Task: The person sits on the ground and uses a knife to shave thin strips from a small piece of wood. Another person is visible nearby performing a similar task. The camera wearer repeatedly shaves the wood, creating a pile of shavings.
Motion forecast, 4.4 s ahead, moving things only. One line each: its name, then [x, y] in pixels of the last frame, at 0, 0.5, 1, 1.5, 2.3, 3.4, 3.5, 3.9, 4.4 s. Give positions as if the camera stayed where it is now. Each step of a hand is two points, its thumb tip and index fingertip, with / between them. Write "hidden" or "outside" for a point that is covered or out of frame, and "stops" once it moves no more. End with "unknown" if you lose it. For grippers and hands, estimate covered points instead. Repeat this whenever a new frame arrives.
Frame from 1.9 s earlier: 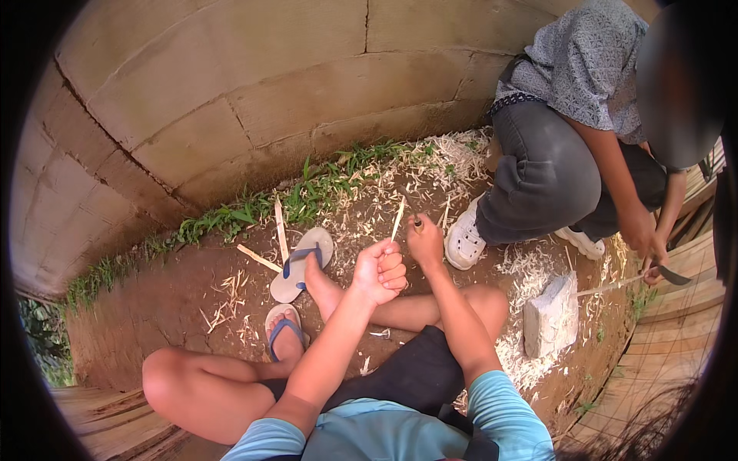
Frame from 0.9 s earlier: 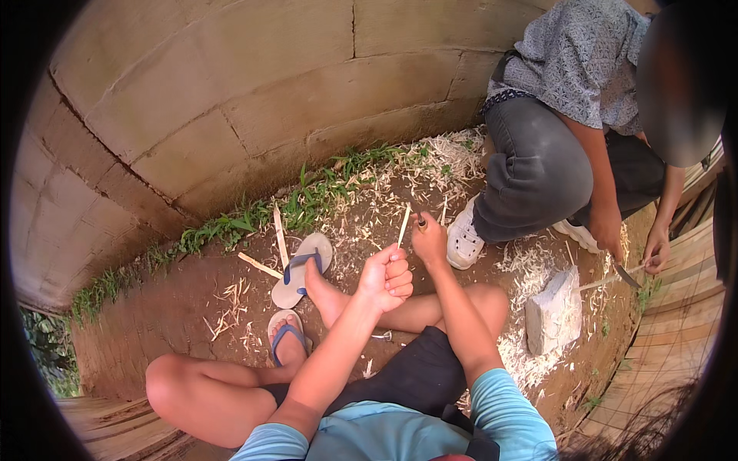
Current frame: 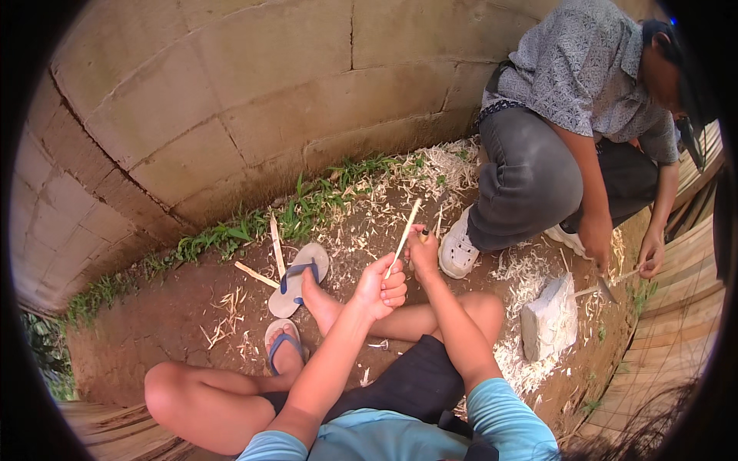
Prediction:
thin pale wooden stick: [404, 239] [392, 229] [381, 235] [379, 233] [395, 238] [379, 236] [384, 230] [375, 220] [360, 216]
curved knife with wooden handle: [424, 232] [387, 247] [393, 235] [394, 233] [434, 220] [399, 229] [380, 249] [384, 239] [384, 240]
left hand: [392, 254]/[391, 270] [379, 250]/[379, 259] [375, 254]/[370, 262] [372, 254]/[366, 261] [378, 260]/[377, 259] [372, 251]/[377, 251] [372, 252]/[377, 251] [364, 246]/[370, 249] [353, 245]/[359, 246]
right hand: [409, 228]/[408, 232] [398, 247]/[394, 237] [398, 247]/[397, 238] [400, 249]/[398, 239] [415, 222]/[409, 223] [408, 244]/[404, 233] [394, 256]/[389, 245] [401, 249]/[397, 237] [400, 249]/[394, 236]

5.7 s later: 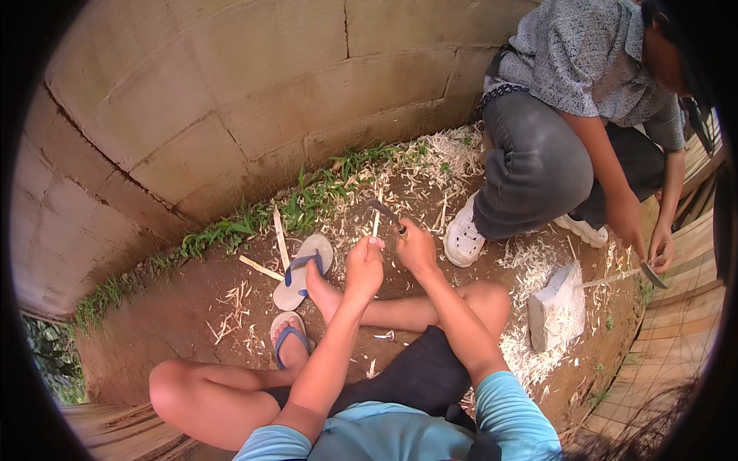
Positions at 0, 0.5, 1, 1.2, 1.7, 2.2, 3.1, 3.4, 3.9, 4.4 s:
thin pale wooden stick: [376, 225] [368, 220] [354, 211] [362, 213] [370, 215] [345, 211] [358, 211] [359, 214] [349, 213] [435, 238]
curved knife with wooden handle: [395, 221] [417, 223] [380, 237] [388, 234] [394, 234] [369, 247] [380, 231] [372, 235] [374, 233] [436, 212]
left hand: [373, 238]/[383, 246] [365, 243]/[375, 246] [350, 237]/[357, 245] [359, 239]/[367, 248] [369, 246]/[378, 254] [344, 230]/[353, 241] [357, 235]/[360, 251] [361, 239]/[367, 254] [350, 238]/[356, 253] [428, 268]/[435, 284]
right hand: [403, 238]/[397, 223] [413, 225]/[415, 221] [394, 248]/[392, 237] [401, 243]/[399, 233] [398, 247]/[396, 237] [361, 260]/[366, 246] [384, 235]/[391, 232] [377, 241]/[385, 240] [380, 240]/[390, 241] [430, 207]/[429, 217]

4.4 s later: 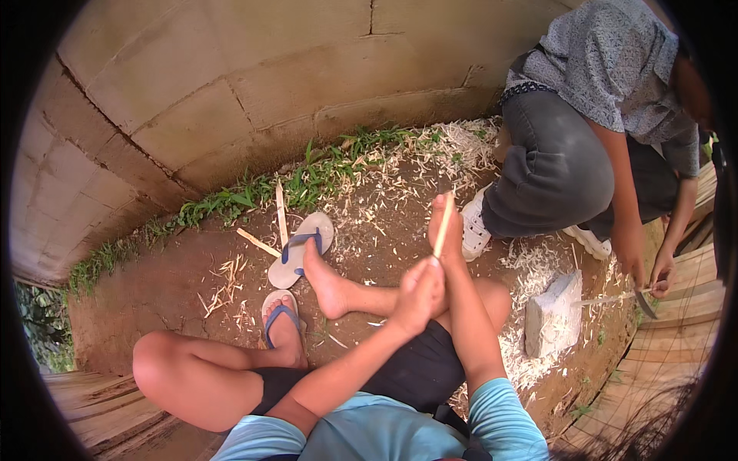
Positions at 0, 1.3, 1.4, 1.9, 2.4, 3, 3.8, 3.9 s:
thin pale wooden stick: [443, 228] [356, 193] [361, 190] [390, 195] [366, 197] [346, 200] [390, 203] [392, 203]
curved knife with wooden handle: [445, 202] [403, 206] [389, 213] [404, 218] [389, 217] [371, 222] [444, 210] [444, 211]
left hand: [433, 258]/[438, 276] [349, 212]/[354, 216] [351, 212]/[356, 215] [379, 223]/[386, 223] [362, 216]/[368, 211] [348, 207]/[349, 206] [343, 211]/[335, 202] [344, 212]/[334, 200]
right hand: [439, 195]/[437, 205] [406, 216]/[411, 220] [395, 224]/[401, 224] [407, 228]/[418, 230] [392, 224]/[399, 225] [367, 241]/[368, 241] [426, 216]/[426, 219] [426, 216]/[426, 219]

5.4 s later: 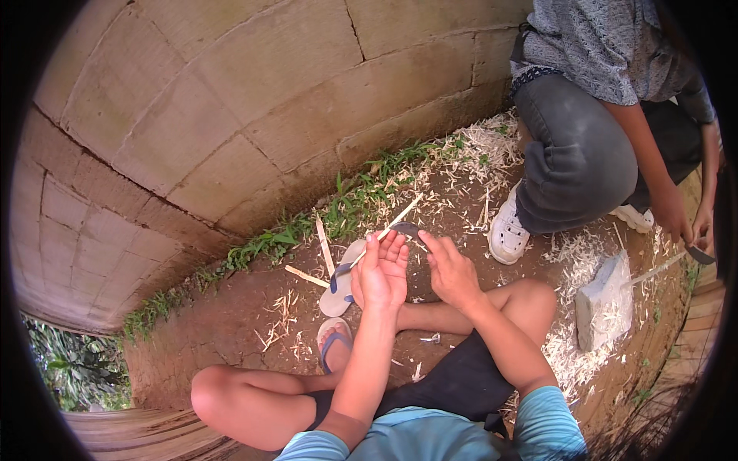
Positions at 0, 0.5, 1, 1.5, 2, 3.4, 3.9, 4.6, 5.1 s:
thin pale wooden stick: [385, 232] [388, 231] [379, 235] [380, 236] [377, 237] [370, 237] [385, 235] stops
curved knife with wooden handle: [415, 233] [414, 232] [437, 212] [402, 235] [401, 237] [401, 240] [409, 235] [406, 234] [414, 222]
left hand: [369, 236]/[381, 234] [386, 242]/[385, 227] [379, 243]/[376, 229] [382, 243]/[381, 233] [369, 240]/[372, 236] [364, 241]/[368, 241] [377, 236]/[385, 242] [382, 239]/[386, 241] [385, 239]/[387, 241]
right hand: [433, 258]/[426, 232] [429, 258]/[420, 232] [446, 245]/[443, 213] [424, 258]/[414, 228] [423, 261]/[412, 234] [417, 255]/[410, 230] [421, 254]/[415, 228] [424, 252]/[416, 227] [422, 247]/[418, 221]

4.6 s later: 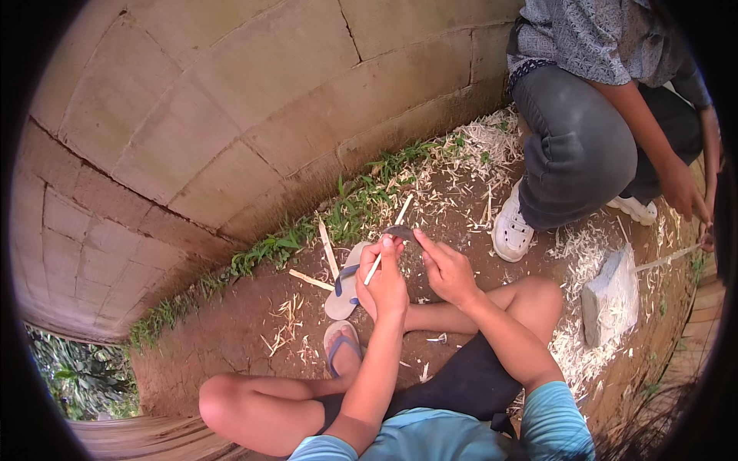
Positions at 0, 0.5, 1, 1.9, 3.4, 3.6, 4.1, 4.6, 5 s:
thin pale wooden stick: [389, 240] [390, 238] [392, 235] [402, 239] [409, 228] [402, 227] [390, 235] [397, 228] [389, 224]
curved knife with wooden handle: [409, 235] [418, 222] [402, 235] [449, 222] [423, 223] [418, 228] [414, 232] stops
left hand: [386, 241]/[390, 243] [388, 240]/[391, 242] [385, 239]/[394, 244] [398, 241]/[398, 238] [392, 253]/[403, 226] [401, 244]/[397, 228] [368, 237]/[389, 226] [395, 242]/[394, 229] [390, 239]/[393, 228]
right hand: [428, 253]/[420, 227] [427, 247]/[421, 222] [419, 254]/[410, 230] [442, 230]/[444, 213] [441, 246]/[431, 221] [440, 250]/[426, 225] [432, 251]/[420, 228] stops

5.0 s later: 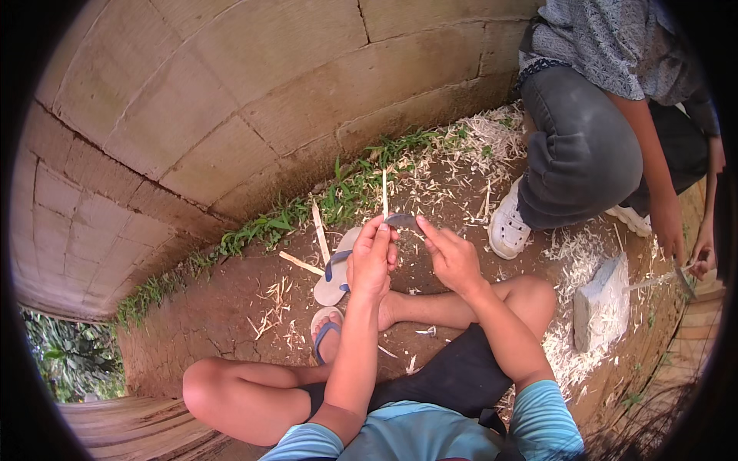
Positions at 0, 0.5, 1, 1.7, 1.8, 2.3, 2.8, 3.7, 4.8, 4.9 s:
thin pale wooden stick: [385, 211] [393, 208] [393, 207] [394, 207] [394, 207] [380, 195] [363, 194] [379, 213] [403, 217] [398, 215]
curved knife with wooden handle: [412, 222] [409, 222] [408, 223] [406, 225] [408, 229] [416, 218] [446, 233] [404, 229] stops
left hand: [385, 226]/[389, 215] [391, 227]/[388, 209] [393, 229]/[387, 210] [393, 230]/[389, 213] [393, 230]/[391, 215] [382, 216]/[380, 201] [361, 210]/[367, 204] [382, 231]/[380, 224] [400, 235]/[407, 241] [397, 235]/[404, 240]
right hand: [429, 243]/[419, 219] [429, 241]/[418, 218] [428, 241]/[418, 218] [424, 244]/[415, 220] [422, 246]/[414, 222] [428, 233]/[424, 204] [445, 243]/[442, 223] [424, 250]/[415, 227] [426, 246]/[419, 235] [426, 240]/[418, 230]

